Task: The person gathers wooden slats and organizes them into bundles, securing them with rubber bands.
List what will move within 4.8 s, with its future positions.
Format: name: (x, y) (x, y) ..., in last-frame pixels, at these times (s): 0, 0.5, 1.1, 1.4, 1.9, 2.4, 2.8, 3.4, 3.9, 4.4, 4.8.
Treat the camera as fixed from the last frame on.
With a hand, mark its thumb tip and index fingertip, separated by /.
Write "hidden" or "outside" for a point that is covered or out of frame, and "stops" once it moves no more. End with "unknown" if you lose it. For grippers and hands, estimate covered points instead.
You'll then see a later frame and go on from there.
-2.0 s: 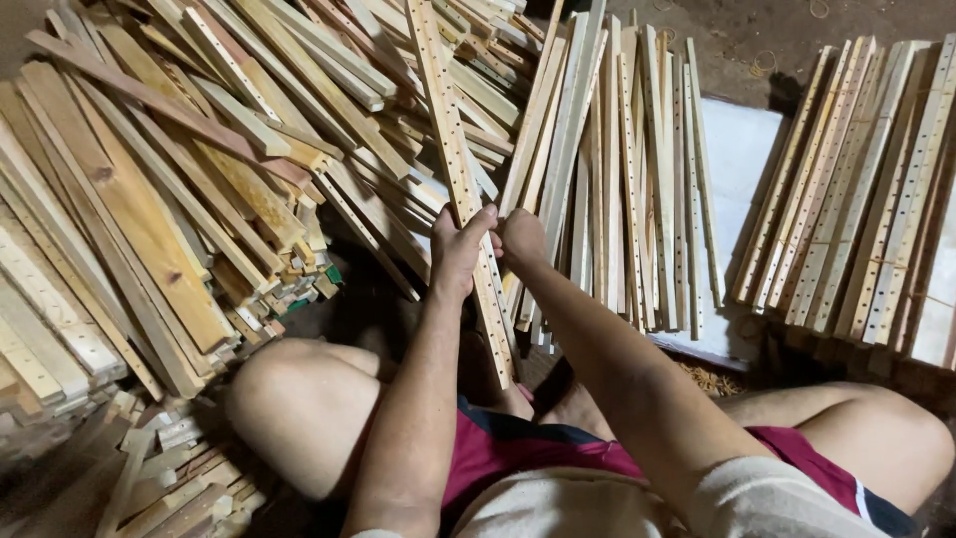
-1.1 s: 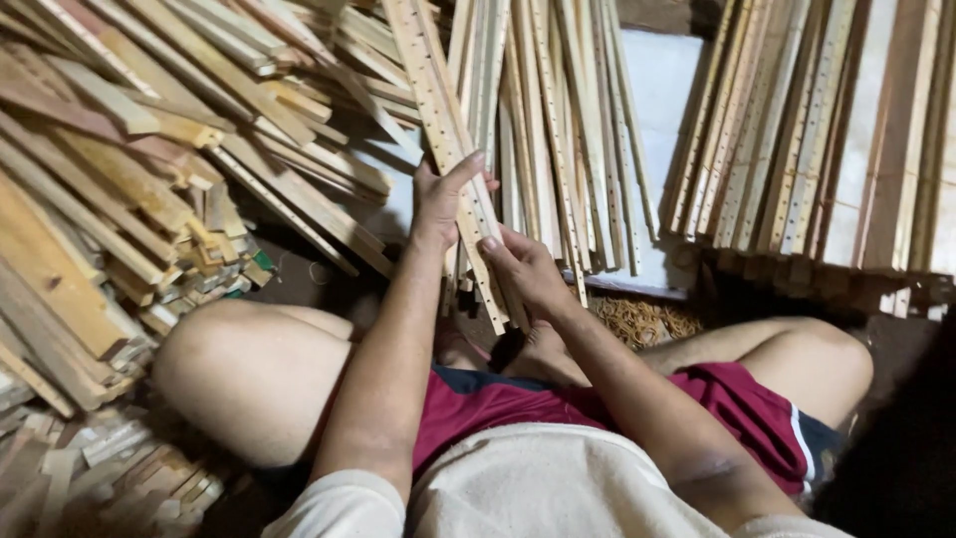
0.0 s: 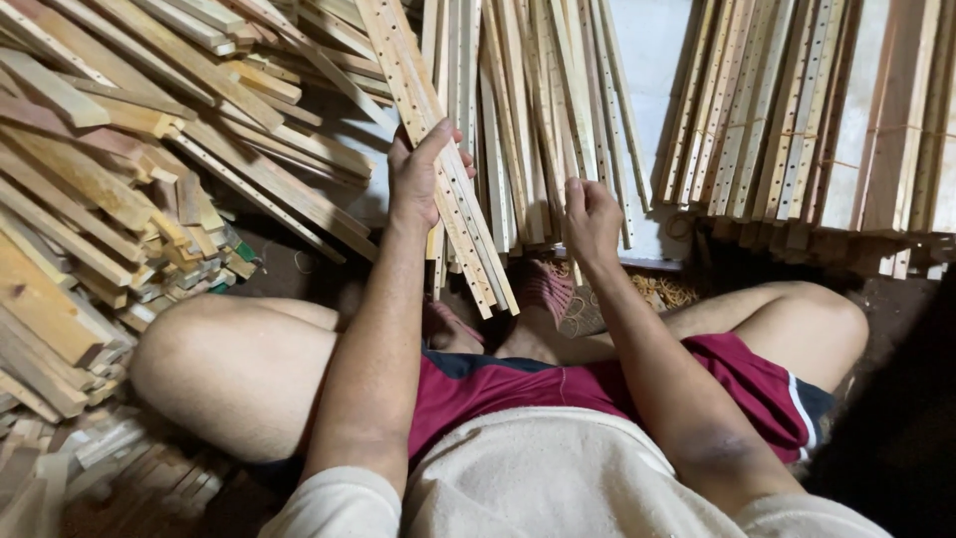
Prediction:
bundle of drilled wooden slats: (427, 131) (411, 126) (420, 125) (426, 113) (421, 105) (410, 106) (470, 280) (493, 333) (469, 311) (477, 310) (502, 300)
orange rubber band: hidden hidden hidden hidden hidden hidden hidden hidden hidden (605, 256) (593, 231)
left hand: (450, 123)/(435, 124) (434, 111)/(421, 125) (448, 133)/(441, 136) (457, 125)/(449, 130) (459, 115)/(453, 123) (450, 109)/(445, 111) (489, 322)/(491, 282) (559, 314)/(544, 289) (541, 272)/(528, 246) (559, 268)/(548, 238) (598, 261)/(589, 233)
right hand: (575, 183)/(566, 191) (466, 248)/(461, 222) (563, 193)/(564, 192) (494, 203)/(496, 198) (465, 264)/(480, 182) (561, 188)/(505, 203) (655, 25)/(606, 39) (653, 101)/(550, 143) (563, 279)/(581, 289) (603, 238)/(611, 251) (614, 198)/(610, 212)

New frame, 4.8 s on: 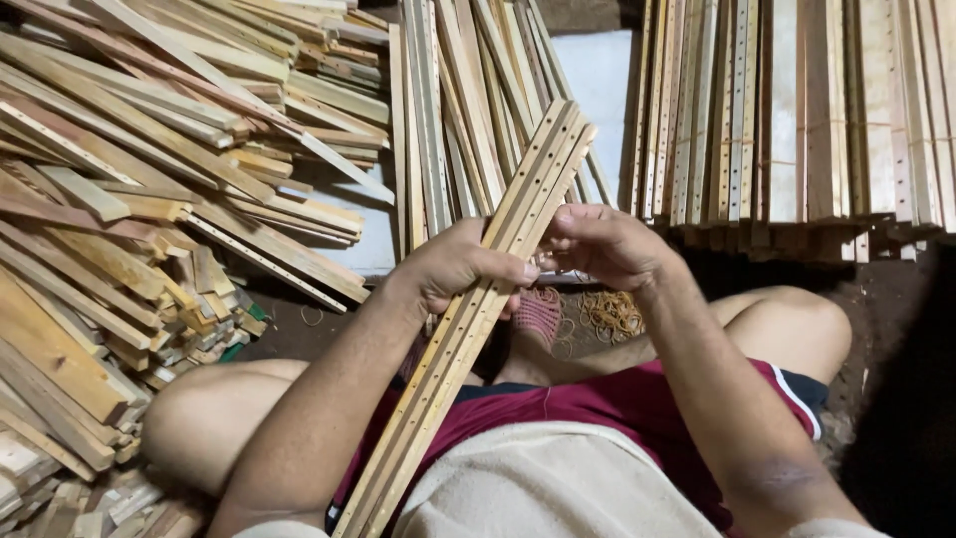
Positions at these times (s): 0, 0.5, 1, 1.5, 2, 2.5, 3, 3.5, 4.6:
bundle of drilled wooden slats: (463, 321) (460, 331) (468, 306) (379, 176) (348, 235) (416, 370) (412, 363) (418, 369) (426, 369)
orange rubber band: (547, 251) (535, 191) (413, 119) (268, 34) (242, 256) outside outside outside hidden
orange rubber band: hidden hidden hidden hidden hidden hidden hidden (588, 260) (523, 209)
left hand: (541, 276)/(536, 253) (538, 272)/(528, 250) (523, 276)/(512, 276) outside/(301, 5) (474, 276)/(433, 222) (464, 368)/(455, 363) (476, 284)/(470, 289) (503, 290)/(491, 289) (498, 308)/(496, 296)
right hand: (560, 219)/(559, 232) (563, 164)/(558, 180) (521, 133)/(489, 154) (473, 290)/(471, 267) (484, 215)/(472, 193) (457, 275)/(468, 267) (598, 256)/(596, 255) (582, 260)/(586, 261) (539, 190)/(520, 195)

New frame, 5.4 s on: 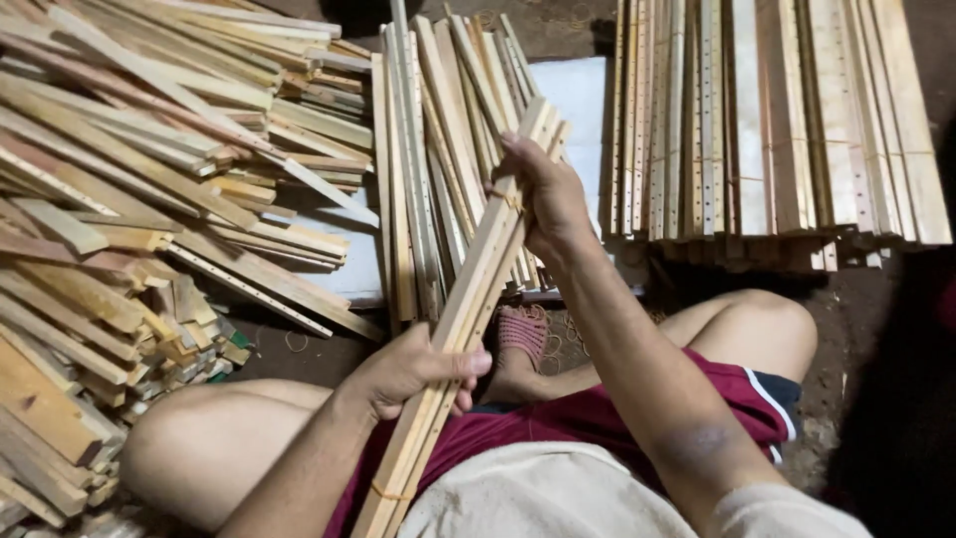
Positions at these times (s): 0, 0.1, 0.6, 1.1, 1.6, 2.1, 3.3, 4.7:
bundle of drilled wooden slats: (456, 332) (457, 313) (595, 146) (917, 72) (887, 56) (832, 63) (832, 63) hidden
orange rubber band: (505, 197) (518, 165) outside outside hidden hidden hidden hidden
left hand: (490, 354)/(475, 358) (493, 335)/(477, 338) (617, 80)/(598, 107) (893, 156)/(861, 145) (838, 161)/(838, 164) (468, 143)/(500, 159) (425, 211)/(431, 219) (436, 205)/(441, 218)
right hand: (488, 146)/(480, 178) (469, 164)/(471, 182) (576, 209)/(595, 190) (847, 133)/(888, 124) (842, 102)/(873, 124) (488, 198)/(467, 172) (475, 233)/(488, 232) (478, 249)/(475, 272)

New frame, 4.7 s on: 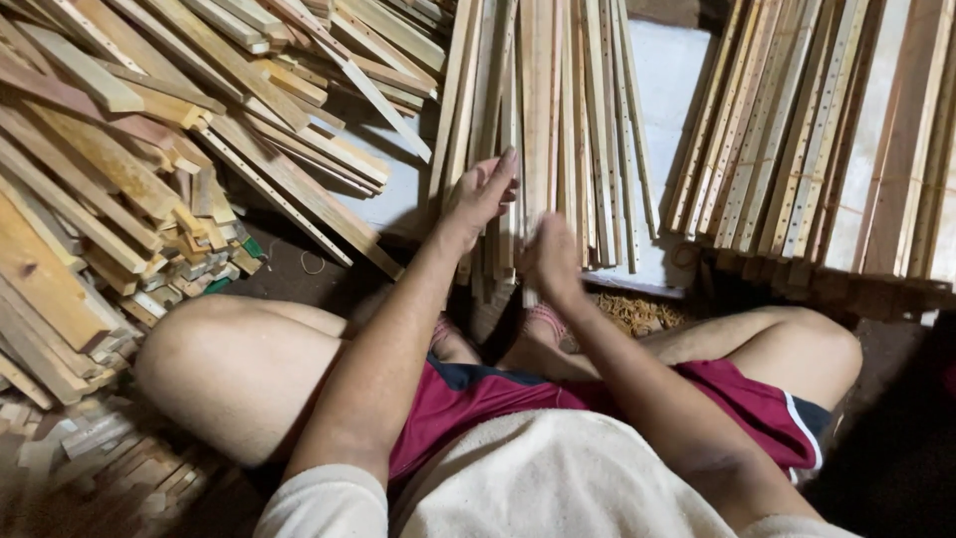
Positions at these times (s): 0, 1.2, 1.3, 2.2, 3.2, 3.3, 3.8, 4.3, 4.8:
small bunch of drilled wooden slats: hidden (456, 144) (460, 143) (472, 142) (415, 136) (418, 136) (430, 134) (423, 135) (432, 138)
left hand: (516, 159)/(507, 172) (450, 144)/(476, 161) (459, 144)/(478, 161) (465, 137)/(475, 148) (438, 126)/(444, 154) (441, 128)/(447, 156) (463, 140)/(447, 146) (454, 140)/(445, 153) (461, 138)/(449, 155)
right hand: (542, 217)/(533, 239) (552, 217)/(541, 232) (568, 213)/(547, 211) (488, 272)/(481, 267) (480, 212)/(487, 220) (503, 212)/(509, 217) (463, 252)/(466, 236) (572, 223)/(576, 224) (572, 247)/(579, 240)

